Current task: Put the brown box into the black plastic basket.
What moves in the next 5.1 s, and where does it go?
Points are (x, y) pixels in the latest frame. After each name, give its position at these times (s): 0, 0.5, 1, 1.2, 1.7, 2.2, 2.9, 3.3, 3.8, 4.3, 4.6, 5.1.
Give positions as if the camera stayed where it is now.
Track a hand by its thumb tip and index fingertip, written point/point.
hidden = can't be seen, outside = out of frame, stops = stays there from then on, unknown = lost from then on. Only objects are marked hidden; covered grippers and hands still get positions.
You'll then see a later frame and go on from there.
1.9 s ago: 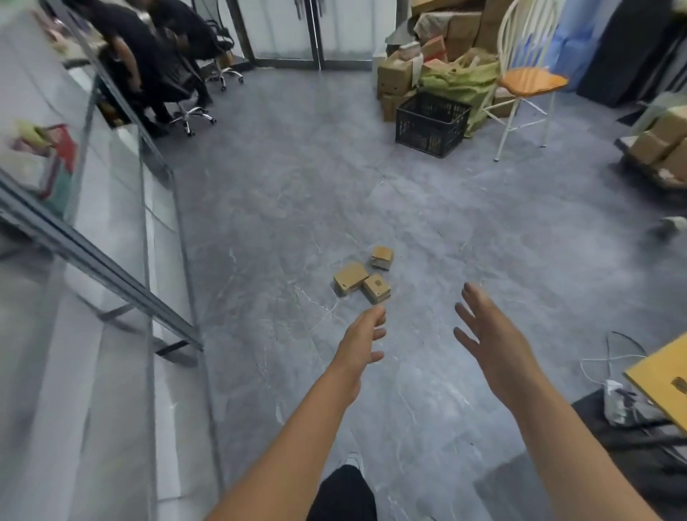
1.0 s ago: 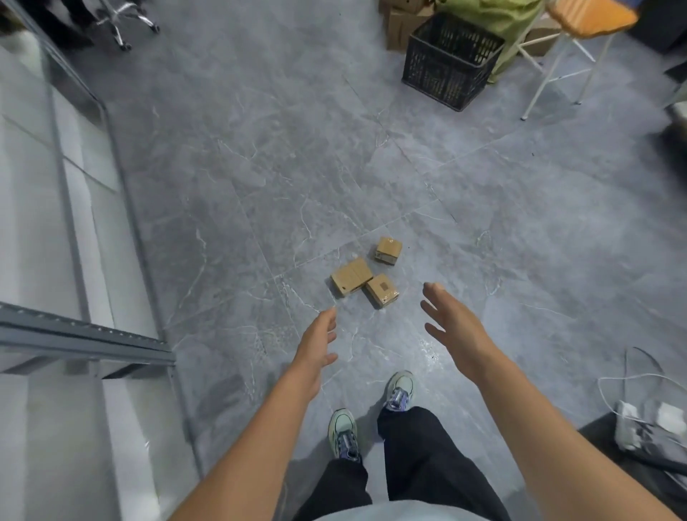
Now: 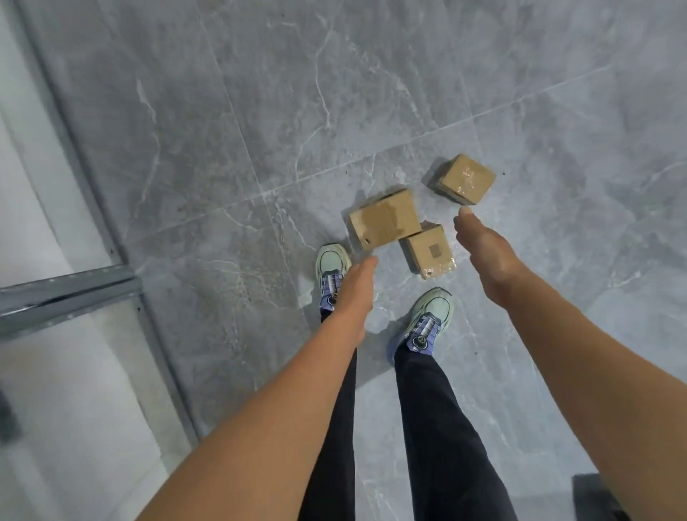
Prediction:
plain rectangular brown box: (384, 219) (384, 219) (387, 203) (397, 186) (613, 117) hidden hidden hidden outside outside outside outside
left hand: (375, 260)/(376, 263) (364, 214)/(363, 224) (347, 193)/(360, 203) (344, 165)/(357, 177) outside/(504, 42) unknown
right hand: (461, 212)/(450, 227) (418, 184)/(420, 206) (424, 162)/(411, 186) (465, 151)/(437, 167) outside unknown

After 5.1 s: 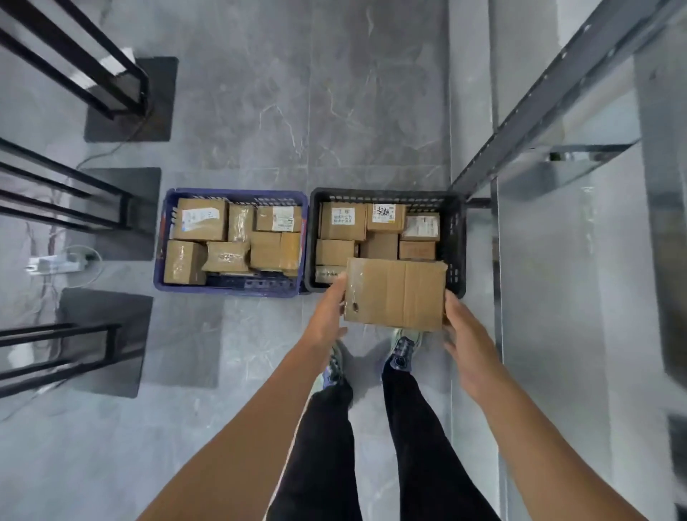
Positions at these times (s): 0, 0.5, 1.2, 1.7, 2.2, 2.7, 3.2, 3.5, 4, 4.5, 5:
plain rectangular brown box: (395, 293) (396, 250) (387, 252) (386, 254) (390, 256) (383, 256) (382, 259) stops
left hand: (346, 272)/(354, 284) (370, 235)/(372, 249) (378, 240)/(368, 256) (377, 269)/(357, 271) (378, 264)/(359, 270) (373, 263)/(359, 275) (373, 260)/(365, 271) (373, 260)/(367, 271) (361, 229)/(361, 236) (284, 146)/(293, 163) outside/(5, 252)
right hand: (448, 298)/(442, 288) (423, 256)/(426, 251) (406, 258)/(414, 249) (402, 242)/(397, 233) (405, 245)/(401, 236) (394, 247)/(399, 232) (384, 248)/(414, 226) (384, 249)/(403, 226) (394, 221)/(401, 219) (381, 147)/(378, 155) (61, 151)/(119, 152)

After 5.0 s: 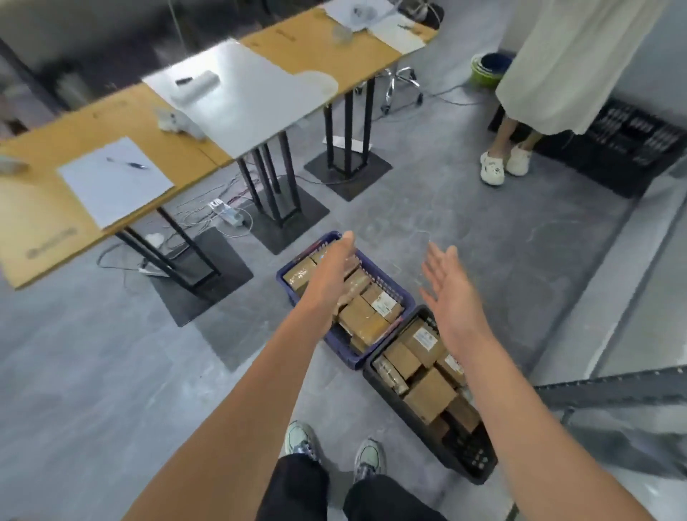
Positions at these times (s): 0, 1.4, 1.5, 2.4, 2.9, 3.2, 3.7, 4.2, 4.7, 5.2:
left hand: (350, 233)/(351, 238) outside outside outside outside outside outside outside outside outside
right hand: (448, 245)/(428, 241) outside outside outside outside outside outside outside outside outside

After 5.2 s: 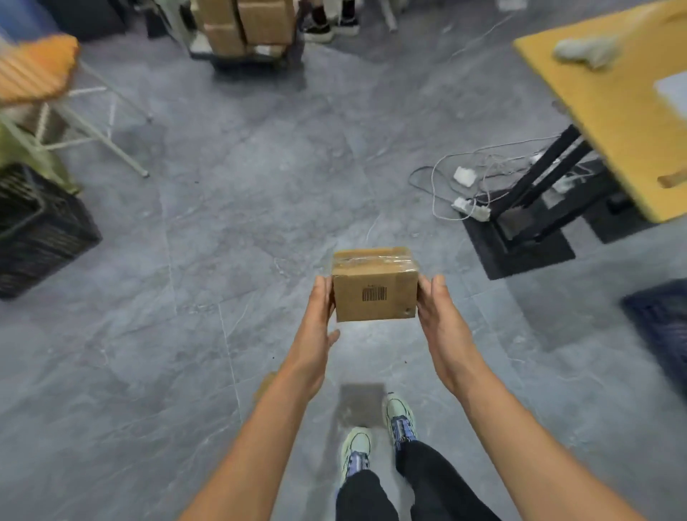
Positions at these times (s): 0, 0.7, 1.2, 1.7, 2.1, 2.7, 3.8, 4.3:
small taped brown box with barcode: (375, 285) outside outside outside outside outside outside outside
left hand: (321, 277)/(350, 269) outside outside outside outside outside outside outside
right hand: (435, 277)/(398, 272) outside unknown

